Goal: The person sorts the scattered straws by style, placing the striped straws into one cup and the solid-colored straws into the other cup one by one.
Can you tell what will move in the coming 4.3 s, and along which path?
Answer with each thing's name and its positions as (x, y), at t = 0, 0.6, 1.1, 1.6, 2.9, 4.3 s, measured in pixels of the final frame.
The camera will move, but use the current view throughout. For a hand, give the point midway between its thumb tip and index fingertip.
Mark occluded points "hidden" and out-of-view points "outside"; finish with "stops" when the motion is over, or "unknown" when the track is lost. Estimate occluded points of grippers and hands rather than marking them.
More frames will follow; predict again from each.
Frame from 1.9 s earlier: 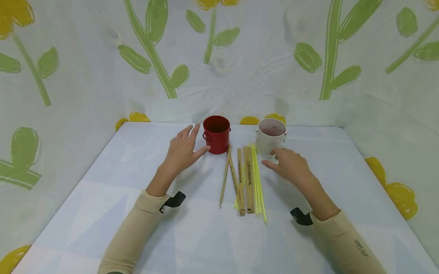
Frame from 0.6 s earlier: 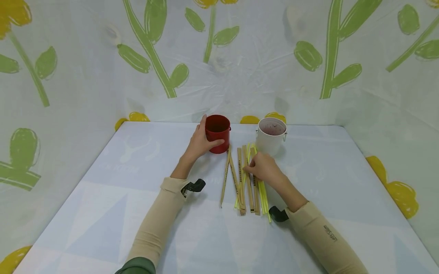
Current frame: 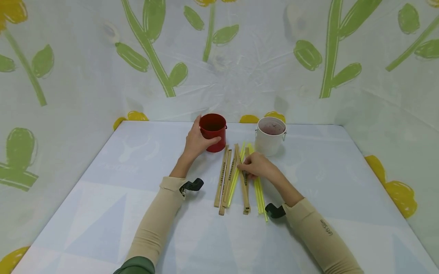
brown paper-wrapped straw: (242, 176) (247, 162) (249, 153) (250, 141) (247, 119) (224, 88)
right hand: (240, 171) (244, 156) (248, 148) (249, 140) (246, 121) (223, 90)

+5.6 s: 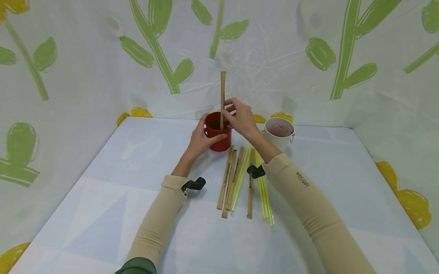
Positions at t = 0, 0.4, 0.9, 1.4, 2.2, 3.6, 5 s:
brown paper-wrapped straw: (250, 184) (250, 184) (250, 184) (250, 184) (250, 184) (255, 178) (253, 159)
right hand: (222, 107) (224, 108) (238, 112) (247, 142) (248, 162) (251, 160) (249, 142)

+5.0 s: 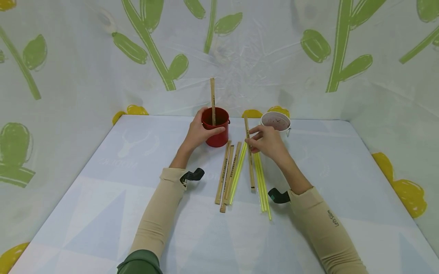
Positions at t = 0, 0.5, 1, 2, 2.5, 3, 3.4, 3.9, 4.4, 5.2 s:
brown paper-wrapped straw: (249, 154) (251, 140) (247, 132) (231, 81) (229, 85) (228, 85) (224, 94) (219, 103) stops
right hand: (246, 137) (249, 127) (246, 123) (230, 75) (228, 78) (228, 79) (223, 93) (218, 107) (218, 108) (224, 105)

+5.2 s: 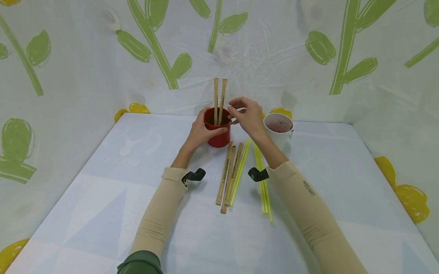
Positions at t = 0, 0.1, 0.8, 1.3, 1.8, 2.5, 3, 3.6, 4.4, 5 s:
right hand: (227, 106) (229, 106) (233, 128) (235, 132) (235, 136) (235, 153) (236, 163) (234, 163) (234, 160) (236, 154)

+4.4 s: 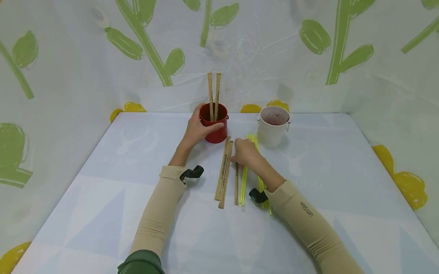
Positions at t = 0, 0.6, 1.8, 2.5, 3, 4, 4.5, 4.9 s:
brown paper-wrapped straw: (237, 173) (238, 166) (239, 142) (237, 135) (237, 128) (241, 99) (241, 85) (234, 76)
right hand: (231, 155) (233, 149) (237, 125) (238, 117) (239, 111) (242, 90) (243, 78) (235, 71)

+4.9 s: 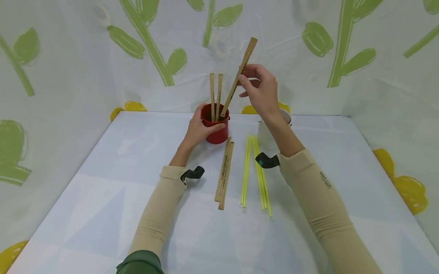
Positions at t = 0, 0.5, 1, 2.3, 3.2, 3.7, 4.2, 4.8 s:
brown paper-wrapped straw: (238, 77) (233, 81) (228, 87) (220, 100) stops
right hand: (239, 71) (233, 76) (228, 82) (219, 103) (227, 96) (227, 110) (228, 123) (229, 139)

